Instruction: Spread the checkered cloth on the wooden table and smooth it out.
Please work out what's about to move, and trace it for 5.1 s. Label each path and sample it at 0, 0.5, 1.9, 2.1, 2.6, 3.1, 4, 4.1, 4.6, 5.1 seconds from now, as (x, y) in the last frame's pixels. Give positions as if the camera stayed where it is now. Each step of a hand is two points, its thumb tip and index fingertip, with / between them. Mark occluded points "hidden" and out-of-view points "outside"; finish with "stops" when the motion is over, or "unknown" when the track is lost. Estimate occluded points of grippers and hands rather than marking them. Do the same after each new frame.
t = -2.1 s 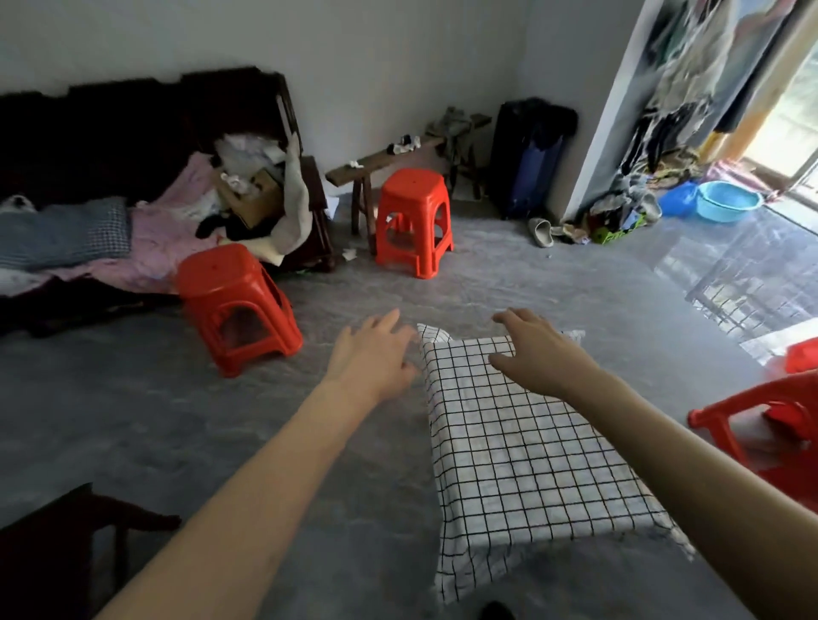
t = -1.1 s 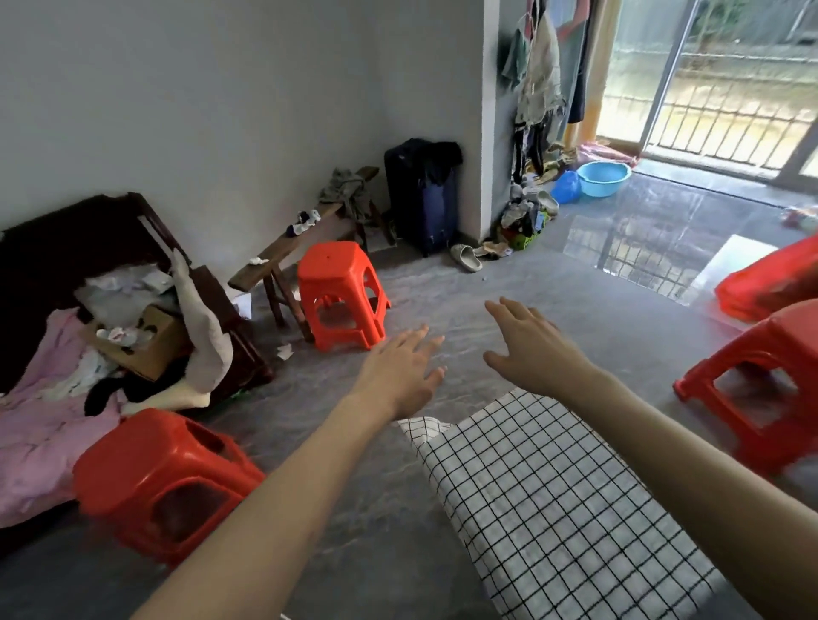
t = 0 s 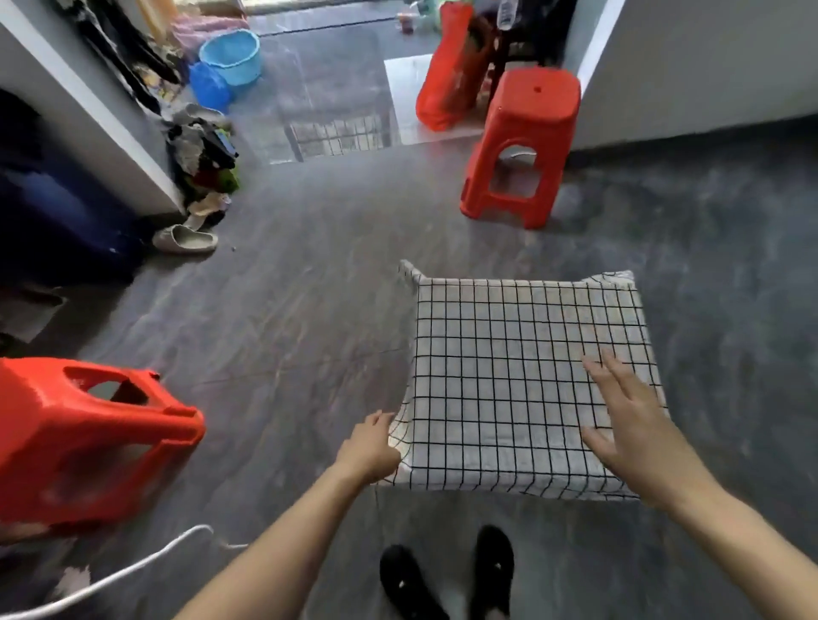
white checkered cloth: (527, 381) (542, 377) (530, 381) (519, 382) (515, 378) (514, 389) (513, 402) (509, 402) (506, 409) (497, 404)
left hand: (382, 457)/(394, 412) (406, 493)/(402, 459) (425, 437)/(420, 442) (414, 434)/(394, 424) (462, 437)/(453, 392) (455, 443)/(449, 395) (519, 339)/(525, 290) (519, 334)/(524, 280) stops
right hand: (584, 435)/(584, 367) (493, 462)/(483, 418) (615, 493)/(601, 446) (657, 515)/(660, 463) (689, 502)/(682, 456) (692, 512)/(687, 454) (583, 367)/(586, 335) (581, 347)/(584, 321) (613, 288)/(623, 285) (640, 269)/(633, 297)

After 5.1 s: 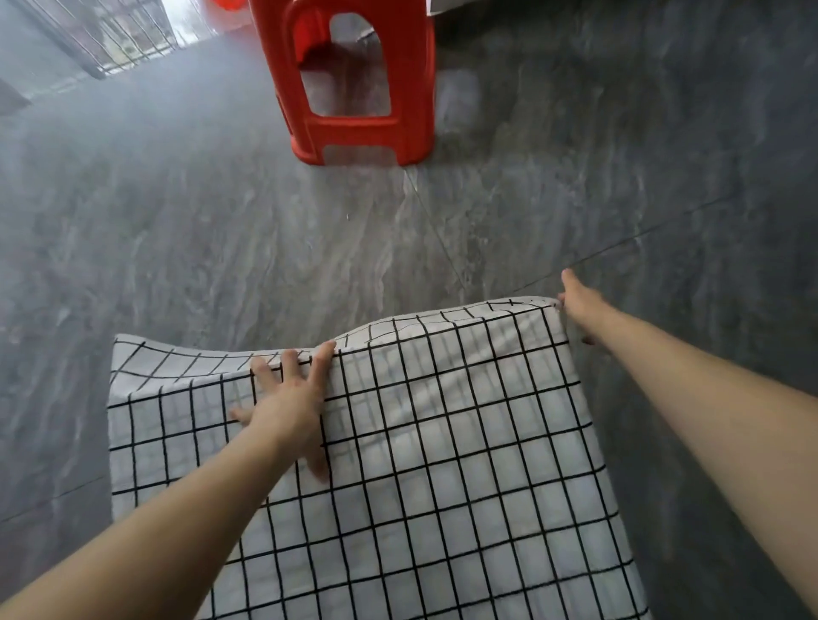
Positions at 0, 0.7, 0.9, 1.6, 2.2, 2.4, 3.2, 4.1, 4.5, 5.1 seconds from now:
white checkered cloth: (377, 499) (381, 492) (385, 492) (399, 514) (370, 520) (372, 524) (376, 526) (376, 553) (375, 564) (380, 570)
left hand: (334, 480)/(329, 338) (334, 476)/(329, 337) (335, 477)/(330, 336) (326, 449)/(329, 340) (113, 382)/(138, 392) (82, 405)/(98, 423) (248, 421)/(241, 368) (215, 536)/(213, 504) (205, 594)/(213, 548) outside/(199, 610)
right hand: (565, 258)/(561, 298) (518, 263)/(525, 295) (540, 302)/(556, 301) (362, 382)/(340, 345) (229, 431)/(252, 368) (234, 432)/(251, 367) (561, 372)/(579, 333) (418, 489)/(401, 453) (537, 519)/(538, 478) (547, 556)/(556, 524)

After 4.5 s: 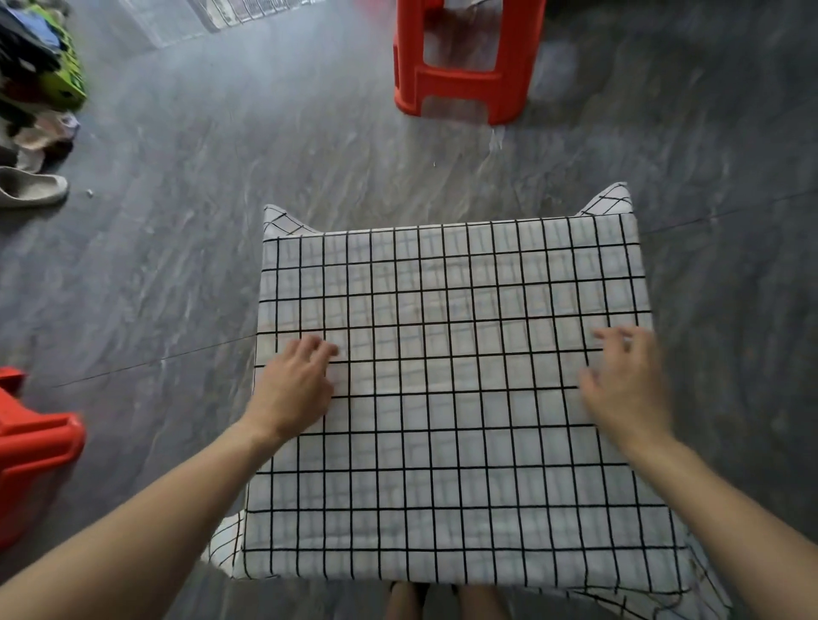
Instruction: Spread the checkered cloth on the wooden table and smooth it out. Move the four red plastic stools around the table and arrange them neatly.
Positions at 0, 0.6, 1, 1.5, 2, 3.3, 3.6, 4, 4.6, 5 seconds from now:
white checkered cloth: (454, 384) (454, 384) (461, 369) (464, 339) (462, 341) (455, 346) stops
left hand: (321, 383)/(330, 354) (314, 420)/(315, 395) (295, 456)/(292, 443) (350, 488)/(354, 466) (312, 542)/(316, 510) (416, 572)/(425, 544) (342, 587)/(357, 555) (298, 597)/(285, 556) unknown
right hand: (592, 372)/(599, 340) (594, 410)/(606, 387) (583, 486)/(588, 452) (476, 489)/(474, 457) (597, 553)/(602, 511) (537, 567)/(525, 511) (655, 591)/(660, 533) outside/(720, 576) unknown

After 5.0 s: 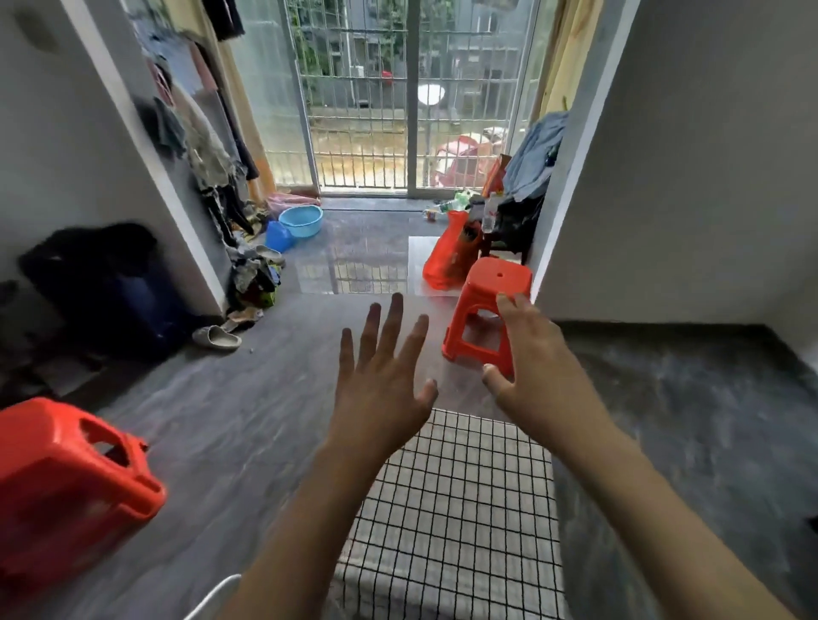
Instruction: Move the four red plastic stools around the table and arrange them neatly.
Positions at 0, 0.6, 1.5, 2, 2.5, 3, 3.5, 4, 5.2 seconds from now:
red plastic stool: (67, 486) (67, 486) (67, 486) (67, 486) (67, 486) (67, 486) (67, 486) (95, 483) (88, 484)
left hand: (435, 375)/(422, 305) (14, 562)/outside outside outside outside outside outside outside outside
right hand: (482, 369)/(502, 291) (15, 559)/(47, 452) outside outside outside outside outside outside/(15, 422) (38, 454)/(46, 426)

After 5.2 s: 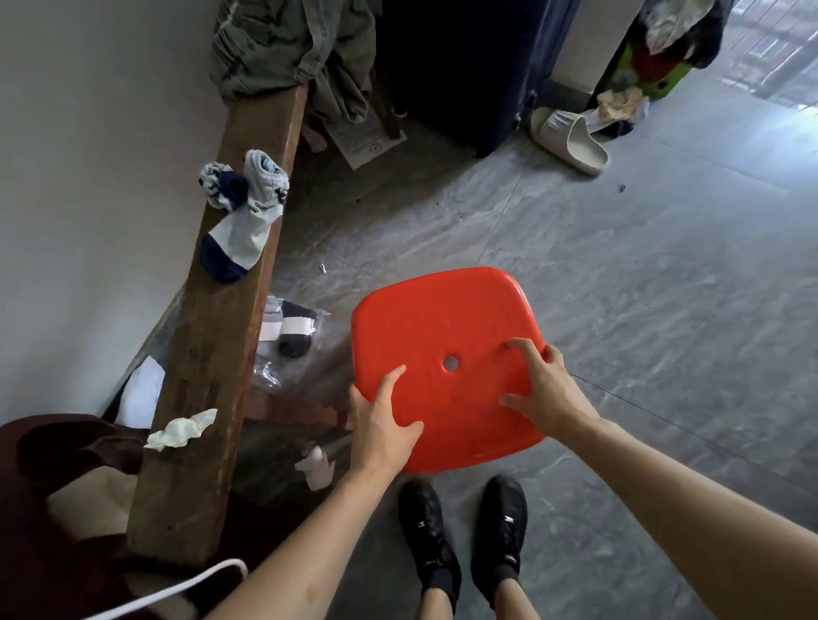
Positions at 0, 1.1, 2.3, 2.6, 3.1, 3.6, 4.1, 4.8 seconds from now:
red plastic stool: (450, 366) (697, 455) (746, 487) stops
left hand: (420, 422)/(403, 364) (793, 498)/outside unknown
right hand: (503, 399)/(507, 341) outside unknown

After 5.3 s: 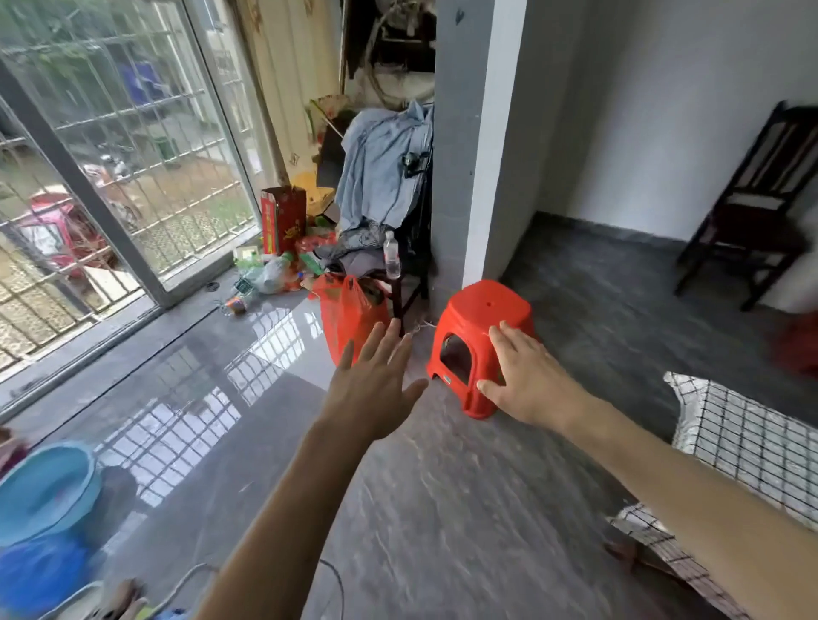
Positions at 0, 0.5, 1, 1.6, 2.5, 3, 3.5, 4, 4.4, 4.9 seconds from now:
red plastic stool: (481, 340) (481, 340) (481, 340) (481, 340) (481, 340) (487, 336) (485, 333) (502, 343) (548, 372) (589, 414)
left hand: (424, 375)/(410, 324) (429, 316)/(430, 284) (462, 245)/(461, 226) (475, 225)/(477, 217) (462, 302)/(474, 290) (468, 312)/(478, 292) (469, 311)/(479, 291) (488, 319)/(499, 299) (529, 340)/(549, 323) (573, 366)/(602, 362)
right hand: (476, 379)/(494, 321) (476, 322)/(497, 286) (505, 249)/(522, 228) (505, 231)/(519, 216) (480, 314)/(496, 308) (487, 318)/(503, 314) (488, 316)/(514, 307) (511, 330)/(537, 322) (552, 358)/(584, 358) (585, 390)/(622, 407)

